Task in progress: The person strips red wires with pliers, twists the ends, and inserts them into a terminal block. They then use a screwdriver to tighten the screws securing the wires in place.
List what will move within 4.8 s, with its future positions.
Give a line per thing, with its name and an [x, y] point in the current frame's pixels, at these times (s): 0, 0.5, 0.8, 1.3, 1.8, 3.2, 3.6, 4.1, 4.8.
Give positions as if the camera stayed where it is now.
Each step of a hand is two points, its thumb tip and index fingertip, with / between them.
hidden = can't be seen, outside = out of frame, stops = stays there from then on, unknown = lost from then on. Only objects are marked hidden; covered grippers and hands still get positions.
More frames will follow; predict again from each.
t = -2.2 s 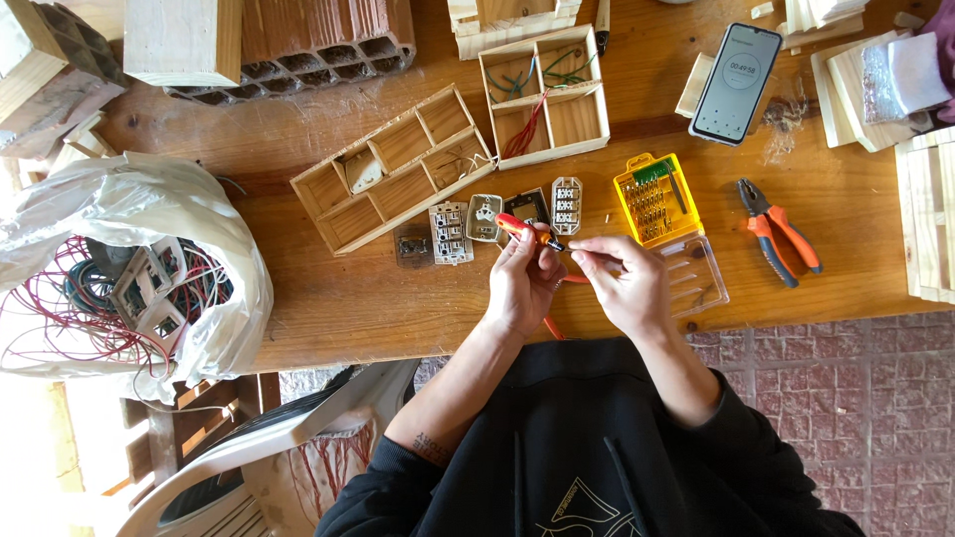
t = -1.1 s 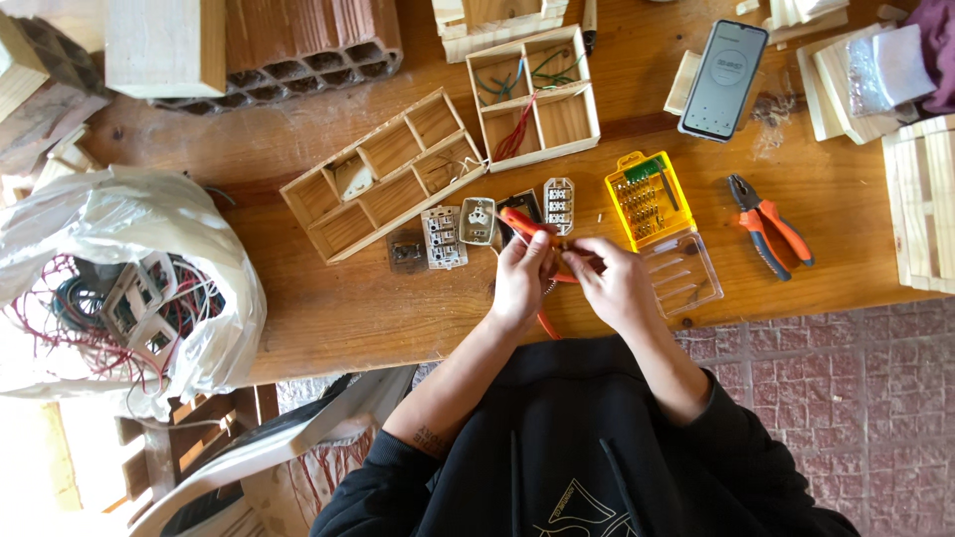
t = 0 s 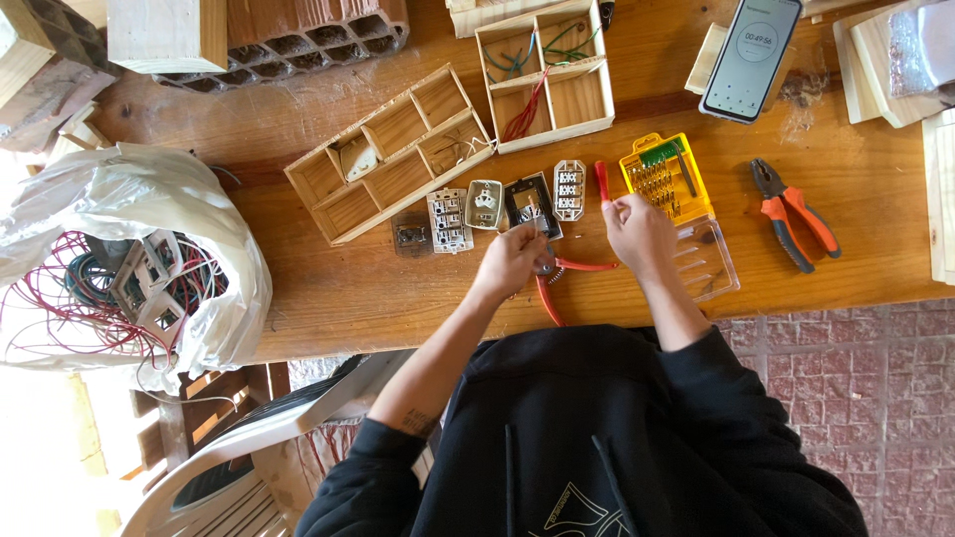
short thin wire with copper end: [536, 222] [579, 228] [581, 223] [576, 214] [572, 208] [572, 209] [572, 207] [573, 208] [577, 235]
left hand: [543, 240]/[549, 243] [578, 227]/[567, 223] [576, 220]/[572, 219] [571, 220]/[572, 220] [575, 217]/[573, 221] [570, 219]/[568, 218] [570, 220]/[569, 216] [564, 216]/[568, 212] [561, 254]/[566, 244]
right hand: [608, 202]/[614, 206] [589, 228]/[588, 233] [588, 222]/[587, 227] [588, 201]/[583, 206] [572, 193]/[576, 196] [573, 189]/[579, 189] [571, 188]/[577, 190] [581, 185]/[578, 197] [754, 231]/[820, 195]

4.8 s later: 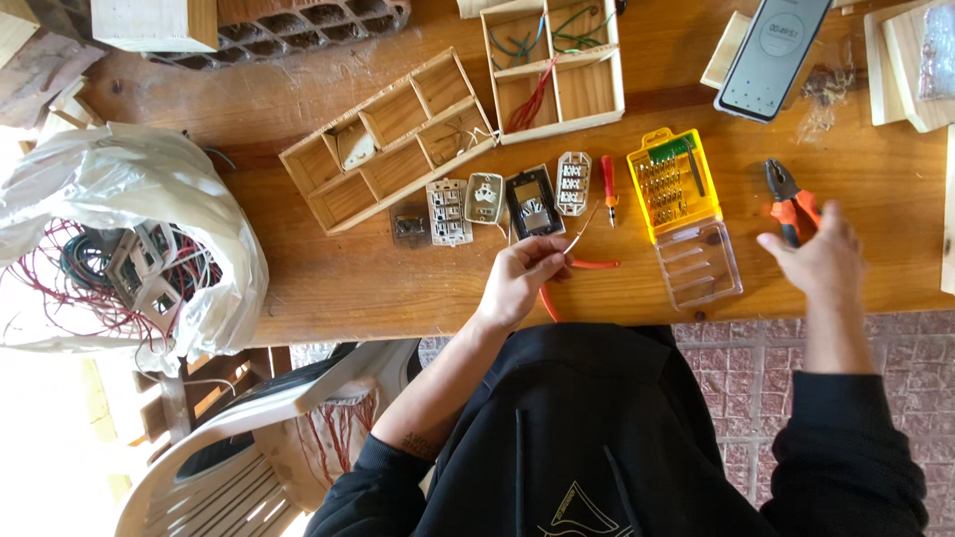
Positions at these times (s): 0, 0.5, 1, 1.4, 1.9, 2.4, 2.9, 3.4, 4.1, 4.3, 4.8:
orange and grey combination pliers: [792, 210] [775, 236] [788, 250] stops
red-handled cutting pliers: [564, 277] [564, 277] [564, 277] [565, 275] [628, 283] [646, 276] [646, 279] [641, 282] [634, 289] stops
short thin wire with copper end: [577, 237] [610, 234] [546, 219] [564, 225] [602, 225] [618, 245] [620, 247] [615, 244] [621, 250] [624, 254] [618, 244]
left hand: [560, 257]/[566, 246] [601, 253]/[605, 256] [545, 234]/[550, 236] [565, 246]/[563, 239] [584, 247]/[589, 238] [608, 251]/[608, 246] [598, 259]/[608, 256] [606, 255]/[609, 261] [606, 269]/[610, 268] [597, 265]/[599, 269] [601, 257]/[605, 273]
right hand: [762, 235]/[834, 201] [754, 254]/[779, 249] [667, 248]/[683, 232] [570, 299]/[582, 251] [619, 302]/[607, 288] [624, 320]/[614, 285] [622, 321]/[620, 296] [621, 323]/[621, 297] [614, 333]/[620, 304] [615, 330]/[626, 309] [613, 331]/[619, 303]

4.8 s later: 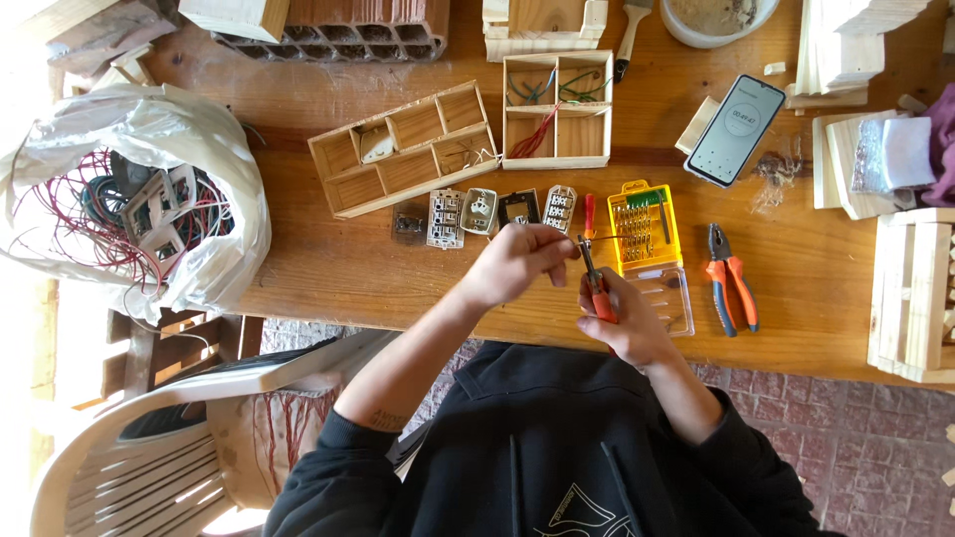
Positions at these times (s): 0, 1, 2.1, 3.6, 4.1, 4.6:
red-handled cutting pliers: [598, 292] [589, 294] [565, 310] stops
short thin wire with copper end: [589, 240] [571, 244] [532, 230] [582, 278] [578, 269] [578, 259]
left hand: [574, 248]/[576, 265] [566, 250]/[554, 253] [529, 239]/[533, 245] [557, 277]/[568, 276] [571, 267]/[566, 270] [564, 260]/[562, 262]
right hand: [576, 322]/[585, 300] [574, 327]/[576, 308] [563, 329]/[574, 295] [586, 281]/[581, 287] [586, 273]/[586, 269] [606, 256]/[600, 230]

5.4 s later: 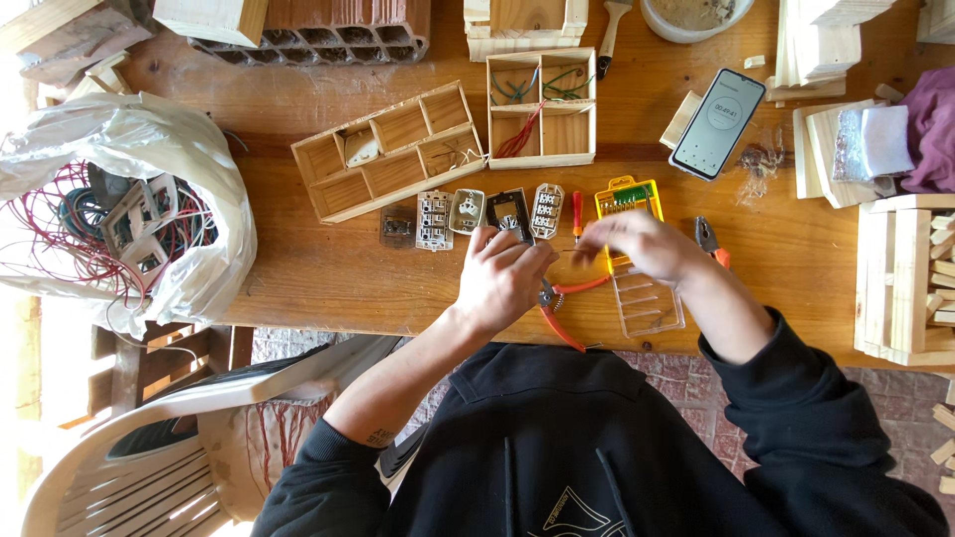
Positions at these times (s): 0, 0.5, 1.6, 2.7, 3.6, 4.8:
right hand: [585, 230]/[574, 260] [559, 283]/[560, 237] [603, 226]/[601, 195] [580, 242]/[580, 236] [573, 241]/[571, 230] [588, 238]/[592, 239]

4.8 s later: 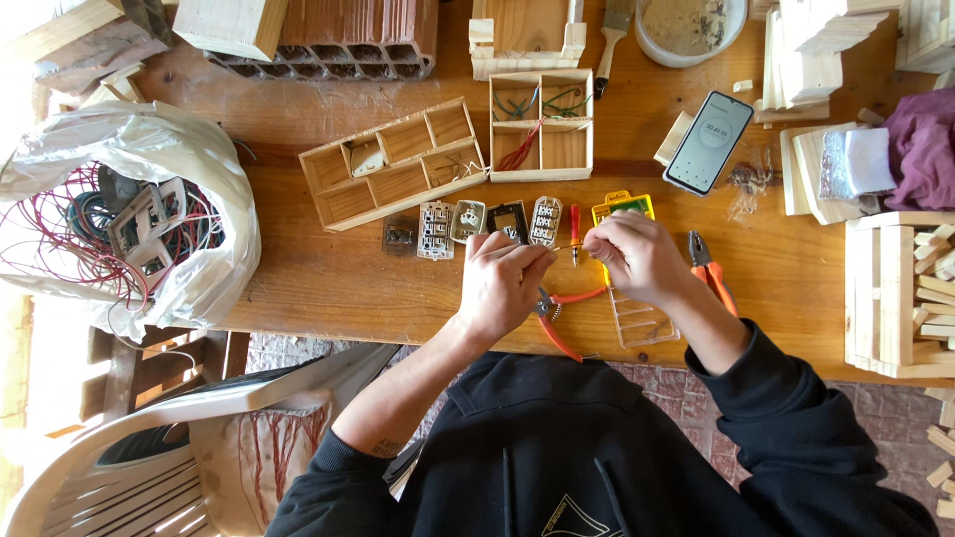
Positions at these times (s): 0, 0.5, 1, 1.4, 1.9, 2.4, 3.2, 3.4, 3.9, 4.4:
short thin wire with copper end: [567, 248] [567, 253] [570, 259] [572, 258] [566, 260] [567, 260] [558, 262] [553, 260] [560, 267] [588, 263]
left hand: [551, 256]/[547, 256] [548, 262]/[545, 262] [555, 266]/[554, 265] [553, 268]/[550, 268] [548, 269]/[551, 279] [545, 269]/[546, 271] [540, 271]/[542, 280] [534, 270]/[536, 279] [539, 275]/[543, 284] [521, 256]/[531, 276]
right hand: [586, 245]/[590, 247] [580, 261]/[585, 235] [589, 258]/[596, 251] [638, 219]/[633, 256] [591, 262]/[593, 256] [599, 247]/[605, 265] [580, 262]/[589, 267] [574, 275]/[576, 240] [575, 268]/[580, 262] [603, 255]/[594, 270]

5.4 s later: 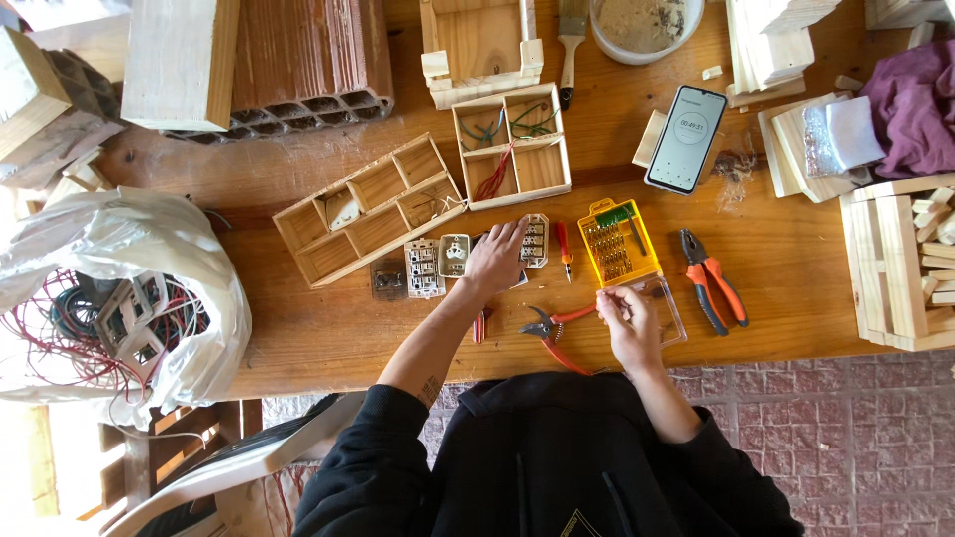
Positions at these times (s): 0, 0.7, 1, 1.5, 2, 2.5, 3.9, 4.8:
short thin wire with copper end: [600, 294] [587, 292] [624, 294] [619, 352] [622, 356] [621, 351] [619, 348] [612, 339]
white rounded terminal block: [533, 240] [542, 250] [565, 275] [576, 335] [582, 339] [581, 335] [580, 339] [572, 333]
left hand: [523, 266]/[526, 219] [528, 260]/[533, 234] [551, 294]/[547, 264] [556, 349]/[550, 314] [561, 354]/[555, 320] stops
right hand: [602, 298]/[600, 297] [593, 297]/[596, 291] [644, 298]/[644, 295] [639, 355]/[648, 352] [646, 360]/[655, 359] [643, 352]/[653, 354] [631, 344]/[627, 343] [626, 337]/[624, 336]

